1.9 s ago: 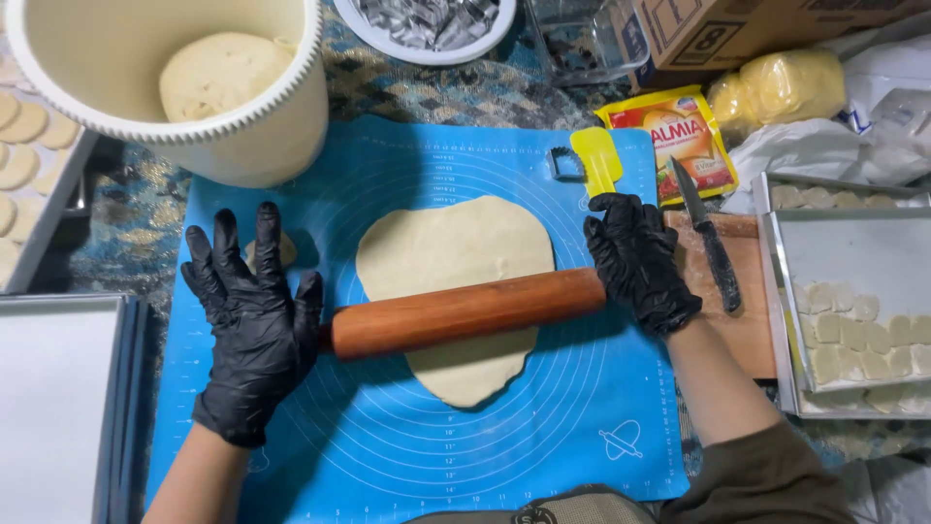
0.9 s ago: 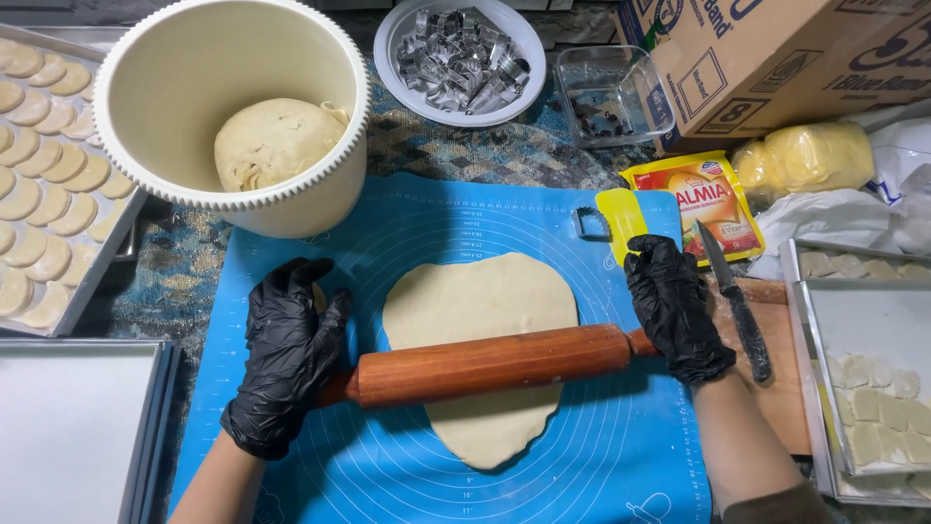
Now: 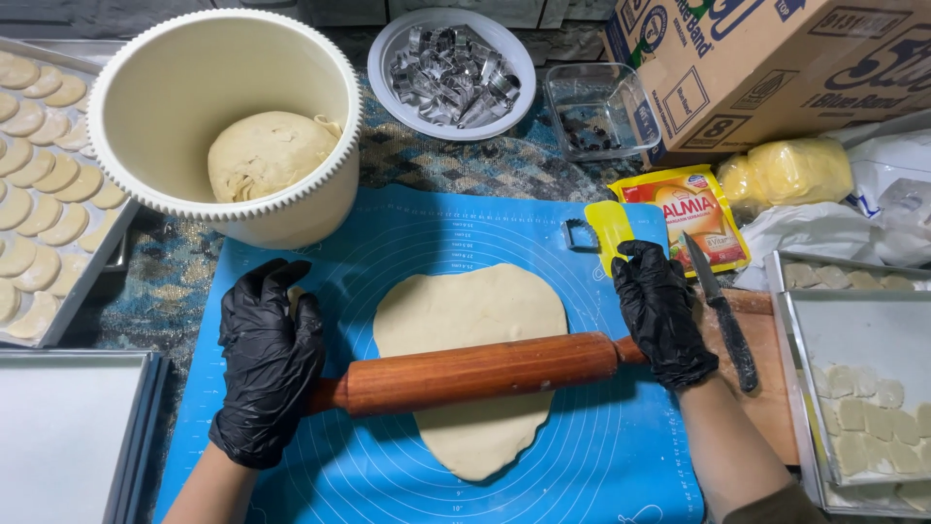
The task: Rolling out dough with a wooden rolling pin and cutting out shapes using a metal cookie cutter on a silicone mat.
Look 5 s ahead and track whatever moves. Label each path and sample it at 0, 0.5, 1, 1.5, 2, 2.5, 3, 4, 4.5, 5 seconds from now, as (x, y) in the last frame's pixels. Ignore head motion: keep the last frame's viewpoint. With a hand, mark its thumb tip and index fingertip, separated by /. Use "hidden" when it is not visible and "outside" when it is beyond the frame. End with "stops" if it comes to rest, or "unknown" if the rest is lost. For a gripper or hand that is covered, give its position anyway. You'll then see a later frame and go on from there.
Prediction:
wooden rolling pin: (479, 373) (478, 374) (479, 374) (482, 409) (480, 407) (479, 406) (478, 410) (476, 399) (476, 387) (481, 378)
left hand: (304, 298)/(305, 262) (311, 304)/(311, 266) (321, 306)/(320, 268) (326, 363)/(309, 320) (313, 367)/(309, 331) (318, 369)/(323, 340) (317, 378)/(323, 348) (323, 369)/(315, 388) (322, 354)/(296, 386) (348, 341)/(345, 304)
right hand: (609, 256)/(623, 251) (602, 266)/(615, 254) (599, 273)/(613, 248) (616, 328)/(620, 295) (614, 328)/(617, 302) (610, 334)/(609, 313) (602, 346)/(607, 317) (604, 336)/(601, 316) (603, 321)/(613, 348) (594, 296)/(606, 301)

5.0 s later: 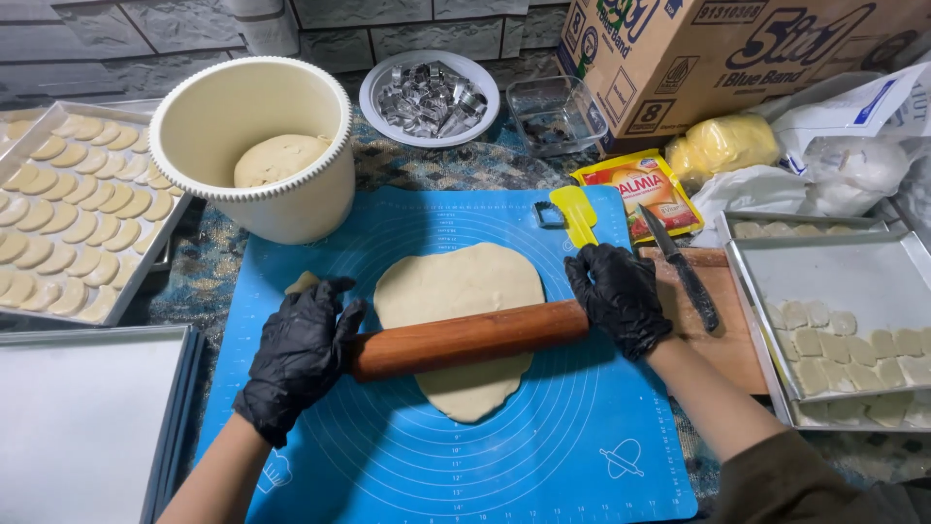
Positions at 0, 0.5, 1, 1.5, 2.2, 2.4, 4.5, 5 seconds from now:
wooden rolling pin: (471, 338) (465, 319) (468, 353) (472, 347) (467, 326) (466, 329) (460, 341) (462, 399)
left hand: (353, 305)/(349, 279) (350, 252)/(349, 258) (339, 318)/(356, 294) (356, 307)/(362, 271) (356, 275)/(359, 242) (354, 275)/(355, 242) (338, 296)/(329, 255) (332, 389)/(329, 329)
right hand: (565, 261)/(578, 266) (554, 239)/(573, 227) (576, 279)/(588, 259) (579, 274)/(587, 258) (568, 242)/(587, 225) (568, 251)/(583, 237) (622, 264)/(606, 251) (604, 357)/(606, 351)

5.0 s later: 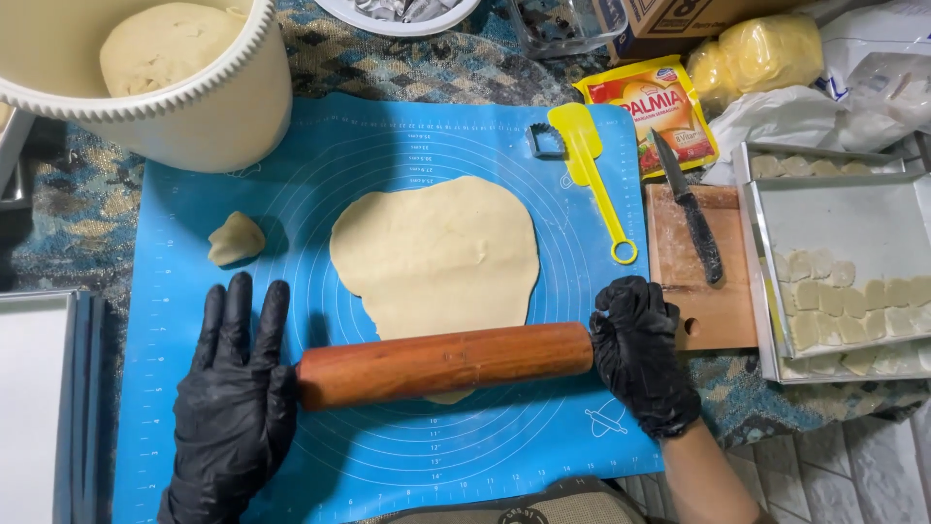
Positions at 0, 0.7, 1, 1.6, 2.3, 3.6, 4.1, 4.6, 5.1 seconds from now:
wooden rolling pin: (445, 362) (434, 289) (433, 290) (437, 294) (433, 285) (434, 293) (458, 367) (459, 358) (439, 311)
left hand: (289, 364)/(277, 291) (301, 230)/(296, 198) (300, 225)/(288, 189) (284, 233)/(262, 195) (317, 248)/(287, 192) (255, 246)/(246, 186) (330, 398)/(305, 321) (320, 370)/(313, 308) (278, 271)/(268, 215)
right hand: (599, 307)/(601, 301) (553, 166)/(586, 142) (552, 167)/(589, 122) (587, 176)/(599, 175) (546, 209)/(566, 172) (558, 210)/(572, 189) (600, 306)/(593, 282) (595, 292)/(590, 254) (568, 241)/(574, 205)

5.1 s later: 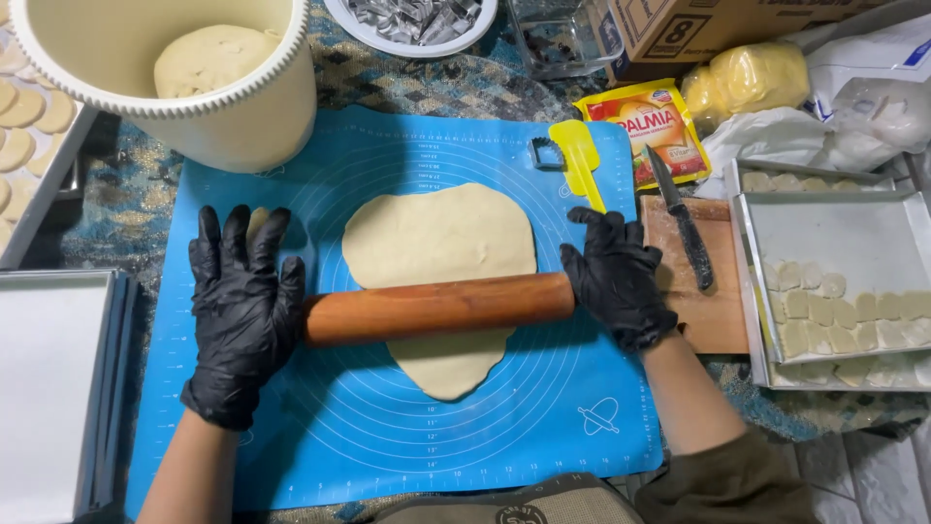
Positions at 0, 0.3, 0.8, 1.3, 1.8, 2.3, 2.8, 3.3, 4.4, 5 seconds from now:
wooden rolling pin: (438, 307) (440, 357) (440, 405) (473, 197) (518, 140) (550, 122) (557, 126) (528, 138) (427, 254) (428, 272)
flattened sheet of dough: (441, 278) (441, 278) (441, 278) (441, 278) (430, 269) (477, 172) (459, 245) (428, 263) (437, 269) (437, 269)
left hand: (291, 261)/(286, 211) (292, 333)/(280, 275) (285, 436)/(292, 393) (365, 273)/(300, 192) (435, 370)/(462, 344) (475, 138)/(495, 133) (532, 91)/(499, 106) (415, 112)/(414, 99) (303, 208)/(300, 204) (309, 238)/(303, 181)
right hand: (563, 247)/(570, 213) (584, 320)/(579, 295) (594, 379)/(601, 350) (605, 227)/(621, 216) (601, 265)/(607, 233) (622, 242)/(578, 265) (658, 217)/(591, 251) (610, 228)/(582, 244) (532, 169)/(543, 173) (542, 209)/(559, 195)

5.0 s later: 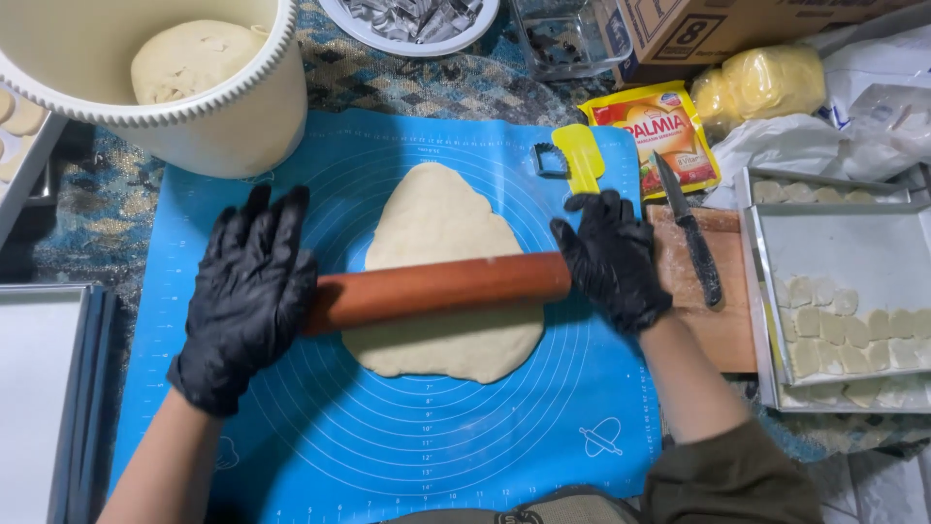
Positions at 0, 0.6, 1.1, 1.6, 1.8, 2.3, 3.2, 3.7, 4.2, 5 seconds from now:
wooden rolling pin: (436, 290) (427, 272) (433, 284) (432, 308) (430, 306) (437, 299) (456, 298) (457, 297) (458, 296) (453, 260)
left hand: (313, 256)/(307, 194) (306, 237)/(296, 181) (324, 266)/(308, 216) (252, 286)/(235, 244) (235, 274)/(229, 241) (243, 290)/(254, 258) (318, 251)/(308, 207) (326, 251)/(325, 200) (321, 264)/(321, 211) (325, 190)/(305, 189)
right hand: (555, 224)/(572, 208) (557, 163)/(567, 170) (543, 208)/(562, 206) (569, 253)/(570, 251) (569, 259)/(567, 256) (589, 238)/(583, 240) (572, 209)/(607, 174) (572, 244)/(572, 206) (580, 236)/(574, 207) (573, 173)/(589, 164)

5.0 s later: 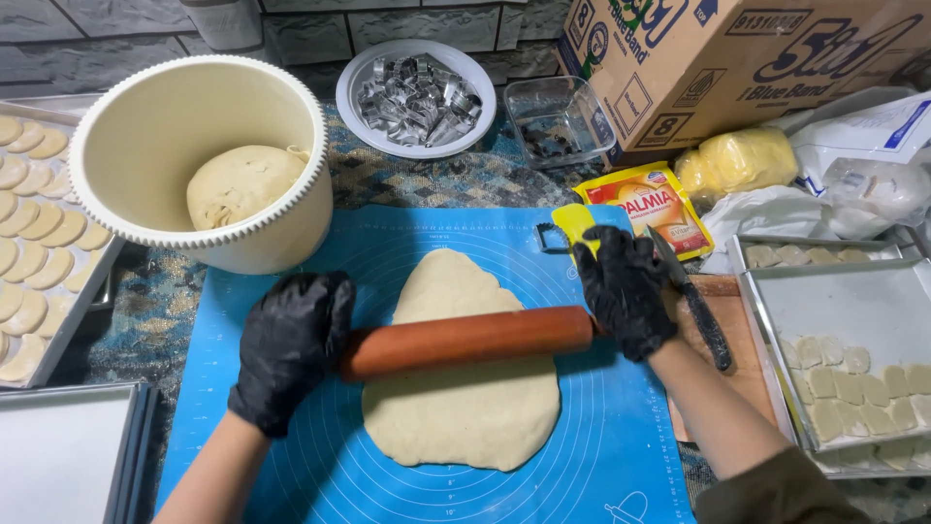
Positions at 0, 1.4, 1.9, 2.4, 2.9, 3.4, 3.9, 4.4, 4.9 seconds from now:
wooden rolling pin: (467, 342) (455, 277) (452, 264) (460, 318) (457, 329) (465, 337) (473, 411) (463, 360) (457, 356)
left hand: (349, 289)/(331, 287) (391, 293)/(364, 253) (383, 271)/(355, 241) (393, 368)/(374, 320) (387, 370)/(372, 320) (381, 303)/(388, 253) (367, 448)/(374, 378) (349, 347)/(351, 327) (362, 438)/(340, 374)
right hand: (573, 253)/(587, 243) (536, 261)/(544, 228) (531, 231)/(546, 229) (546, 341)/(572, 301) (557, 347)/(576, 316) (547, 266)/(552, 239) (575, 399)/(566, 353) (571, 288)/(579, 268) (551, 278)/(561, 280)

